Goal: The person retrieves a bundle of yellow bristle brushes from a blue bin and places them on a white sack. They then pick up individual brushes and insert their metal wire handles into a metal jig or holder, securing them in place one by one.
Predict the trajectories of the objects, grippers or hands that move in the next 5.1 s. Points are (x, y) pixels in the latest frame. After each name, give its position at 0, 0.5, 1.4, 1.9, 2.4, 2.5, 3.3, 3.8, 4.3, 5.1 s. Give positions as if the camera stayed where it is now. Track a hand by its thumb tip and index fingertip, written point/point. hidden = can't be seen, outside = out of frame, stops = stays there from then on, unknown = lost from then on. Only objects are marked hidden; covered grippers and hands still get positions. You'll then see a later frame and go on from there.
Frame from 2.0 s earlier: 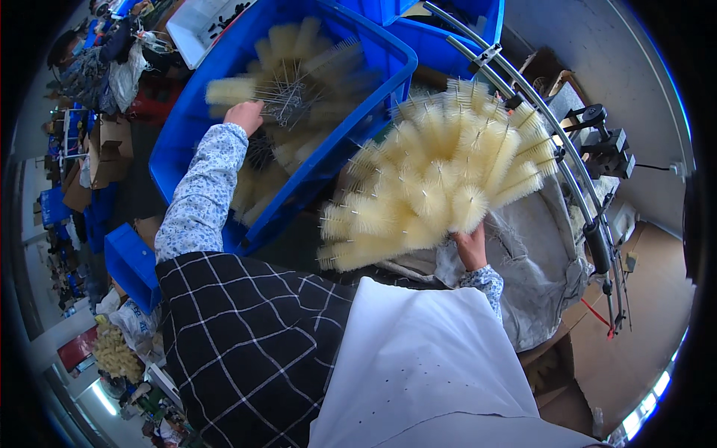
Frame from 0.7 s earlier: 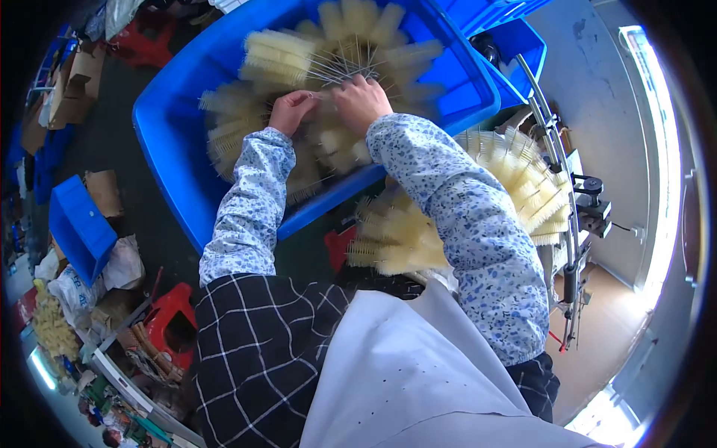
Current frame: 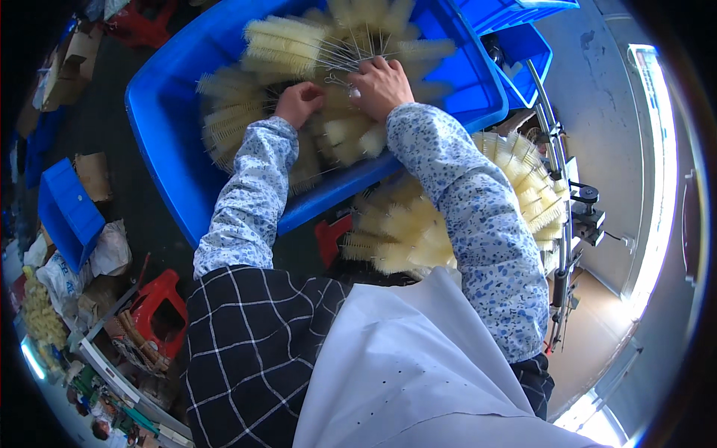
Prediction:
fan-shaped bundle of yellow bristle brushes: (350, 52) (352, 45) (354, 41) (364, 43) (386, 20) (390, 1) (660, 213) (528, 182) (531, 197) (554, 209)
left hand: (320, 99)/(322, 91) (330, 41)/(343, 58) (349, 44)/(350, 56) (350, 61)/(348, 65) (357, 34)/(358, 37) (363, 18)/(365, 22) (595, 230)/(594, 194) (458, 270)/(457, 243) (428, 300)/(426, 291) (532, 61)/(537, 68)
right hand: (358, 94)/(353, 81) (356, 88)/(348, 74) (389, 72)/(362, 74) (387, 63)/(368, 70) (393, 33)/(378, 49) (404, 17)/(390, 32) (622, 243)/(615, 209) (522, 216)/(514, 200) (516, 228)/(519, 204) (526, 241)/(527, 217)

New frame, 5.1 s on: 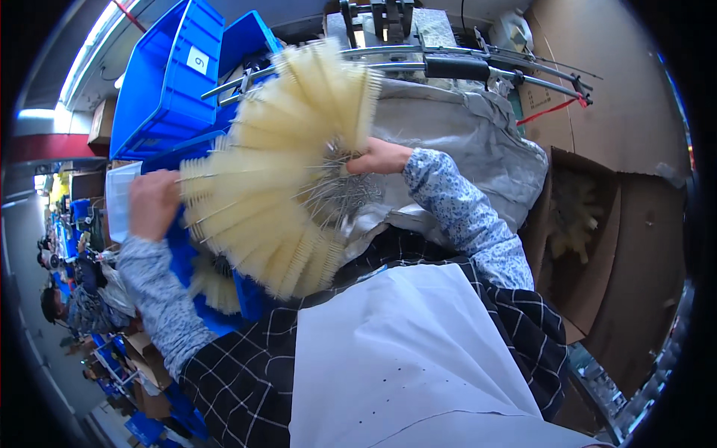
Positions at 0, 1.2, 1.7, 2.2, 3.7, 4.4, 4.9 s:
fan-shaped bundle of yellow bristle brushes: (286, 168) (274, 185) (270, 196) (270, 196) (270, 196) (263, 193) (264, 192)
left hand: (175, 192)/(181, 180) (333, 153)/(346, 135) (329, 163)/(315, 153) (318, 157)/(304, 145) (407, 68)/(383, 54) (183, 166)/(193, 154) (177, 181)/(182, 164)
right hand: (347, 171)/(332, 157) (447, 121)/(448, 111) (490, 119)/(493, 121) (498, 129)/(501, 131) (315, 173)/(317, 117) (314, 116)/(304, 114) (280, 113)/(281, 98)

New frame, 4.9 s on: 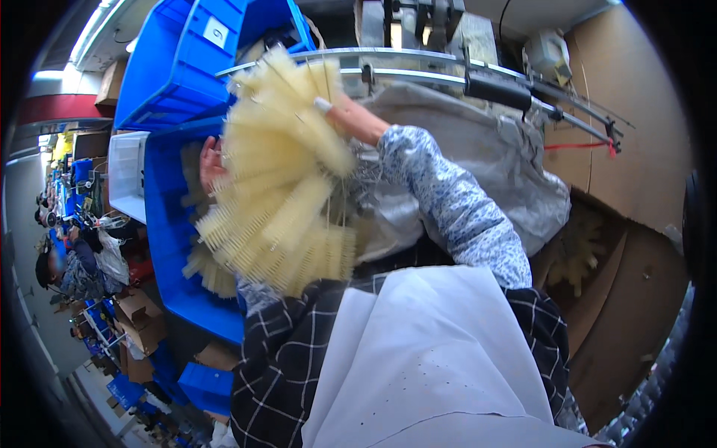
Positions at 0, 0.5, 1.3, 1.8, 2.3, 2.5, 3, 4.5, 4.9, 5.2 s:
yellow bristle brush with wire handle: hidden hidden hidden (354, 126) (486, 51) (486, 52) (480, 47) (441, 38) (407, 30) (445, 35)
yellow bristle brush with wire handle: hidden hidden hidden hidden (343, 102) (347, 91) (356, 84) (323, 102) (347, 111) (337, 110)
sliding jig carriage with black grip: (497, 91) (497, 91) (497, 91) (497, 91) (497, 91) (497, 91) (497, 91) (439, 83) (400, 78) (446, 83)
left hand: (201, 153)/(209, 137) (200, 243)/(213, 177) (328, 300)/(376, 256) (342, 112)/(362, 93) (345, 90)/(351, 76) (339, 72)/(345, 57) (330, 52)/(335, 31) (273, 93)/(281, 52) (311, 97)/(319, 67) (301, 97)/(306, 66)
right hand: (316, 106)/(318, 90) (399, 106)/(407, 83) (363, 137)/(375, 108) (354, 192)/(365, 157) (493, 85)/(498, 60) (507, 65)/(498, 49) (496, 59)/(486, 47) (470, 53)/(471, 43) (438, 46)/(441, 34) (478, 56)/(478, 44)

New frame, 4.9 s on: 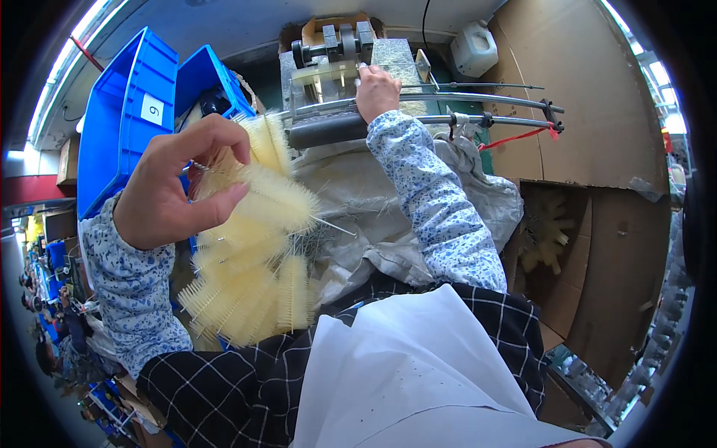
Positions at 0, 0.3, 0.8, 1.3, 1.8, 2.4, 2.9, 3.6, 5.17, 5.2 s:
yellow bristle brush with wire handle: (330, 74) (368, 70) (411, 66) (436, 91) (383, 186) (377, 143) (398, 153) (439, 159) (396, 225) (396, 225)
yellow bristle brush with wire handle: (267, 196) (260, 195) (267, 201) (268, 197) hidden hidden hidden hidden (279, 187) (279, 187)
small hand tool on a red ribbon: hidden hidden hidden hidden hidden (585, 201) (610, 224) (477, 158) hidden hidden
sliding jig carriage with black grip: (327, 130) (373, 123) (416, 119) stops
left hand: (232, 190)/(232, 160) (225, 190)/(222, 160) (236, 191)/(232, 162) (261, 206)/(269, 186) (367, 190)/(368, 171) (356, 160)/(359, 131) (375, 175)/(382, 145) (410, 182)/(424, 151) (262, 207)/(275, 179) (260, 197)/(274, 170)
right hand: (363, 83)/(364, 70) (404, 83)/(403, 70) (457, 69)/(454, 59) (501, 120)/(493, 109) (483, 151)/(474, 146) (599, 216)/(592, 210) (610, 236)/(597, 231) (478, 171)/(474, 160) (432, 204)/(425, 193) (412, 219)/(403, 208)

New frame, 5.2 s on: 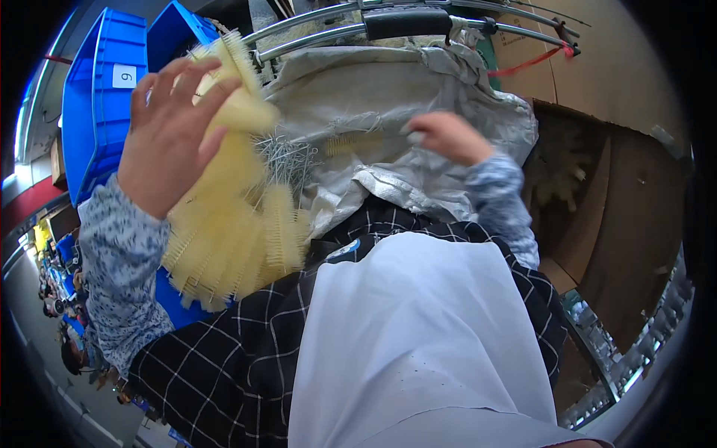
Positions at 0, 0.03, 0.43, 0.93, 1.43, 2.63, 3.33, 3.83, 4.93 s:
yellow bristle brush with wire handle: (241, 110) (241, 110) (235, 114) (300, 127) outside outside outside outside (379, 125)
yellow bristle brush with wire handle: hidden hidden hidden hidden (274, 218) (130, 172) (107, 176) (105, 147) (308, 27)
sliding jig carriage with black grip: (407, 24) (407, 24) (407, 24) (407, 24) (407, 24) (417, 29) (313, 45) (386, 31) (413, 30)
left hand: (224, 136)/(234, 101) (221, 125)/(231, 92) (208, 129)/(228, 106) (256, 157)/(295, 118) (273, 276)/(294, 261) (131, 234)/(122, 204) (148, 232)/(148, 191) (127, 204)/(124, 158) (235, 153)/(233, 91)
right hand: (440, 121)/(431, 109) (417, 139)/(406, 126) (433, 138)/(417, 127) (298, 156)/(282, 106) outside outside outside outside (366, 41)/(346, 33)

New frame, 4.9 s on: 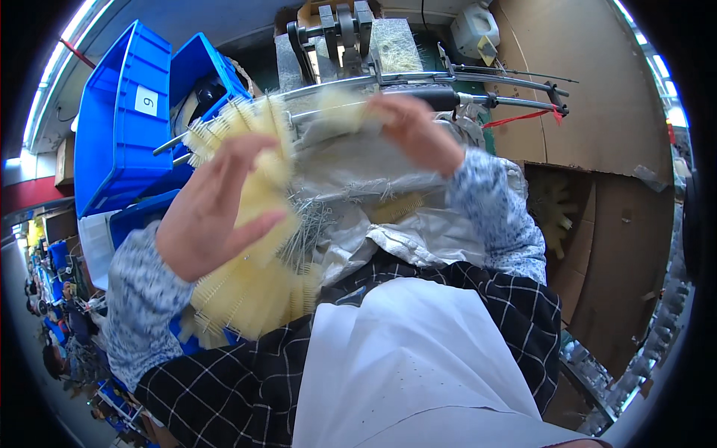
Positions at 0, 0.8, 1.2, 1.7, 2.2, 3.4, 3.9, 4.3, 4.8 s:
yellow bristle brush with wire handle: (342, 109) (394, 48) (406, 46) (379, 48) (330, 53) (401, 209) stops
yellow bristle brush with wire handle: hidden (235, 207) (224, 212) (228, 211) (267, 212) (321, 213) (395, 53) (391, 50) (389, 48)
sliding jig carriage with black grip: (419, 101) (419, 101) (419, 101) (387, 103) (333, 110) (420, 100) stops
left hand: (280, 216)/(283, 164) (205, 224)/(211, 201) (175, 241)/(181, 206) (180, 249)/(188, 210) (225, 231)/(245, 201) (312, 199)/(315, 175) (279, 275)/(307, 246) (260, 265)/(279, 245) (234, 272)/(254, 248)
right hand: (383, 117)/(366, 108) (415, 52)/(401, 44) (439, 60)/(447, 40) (408, 60)/(407, 46) (369, 64)/(369, 52) (333, 226)/(316, 202) (413, 60)/(404, 51) (406, 57)/(396, 47) (406, 51)/(390, 45)

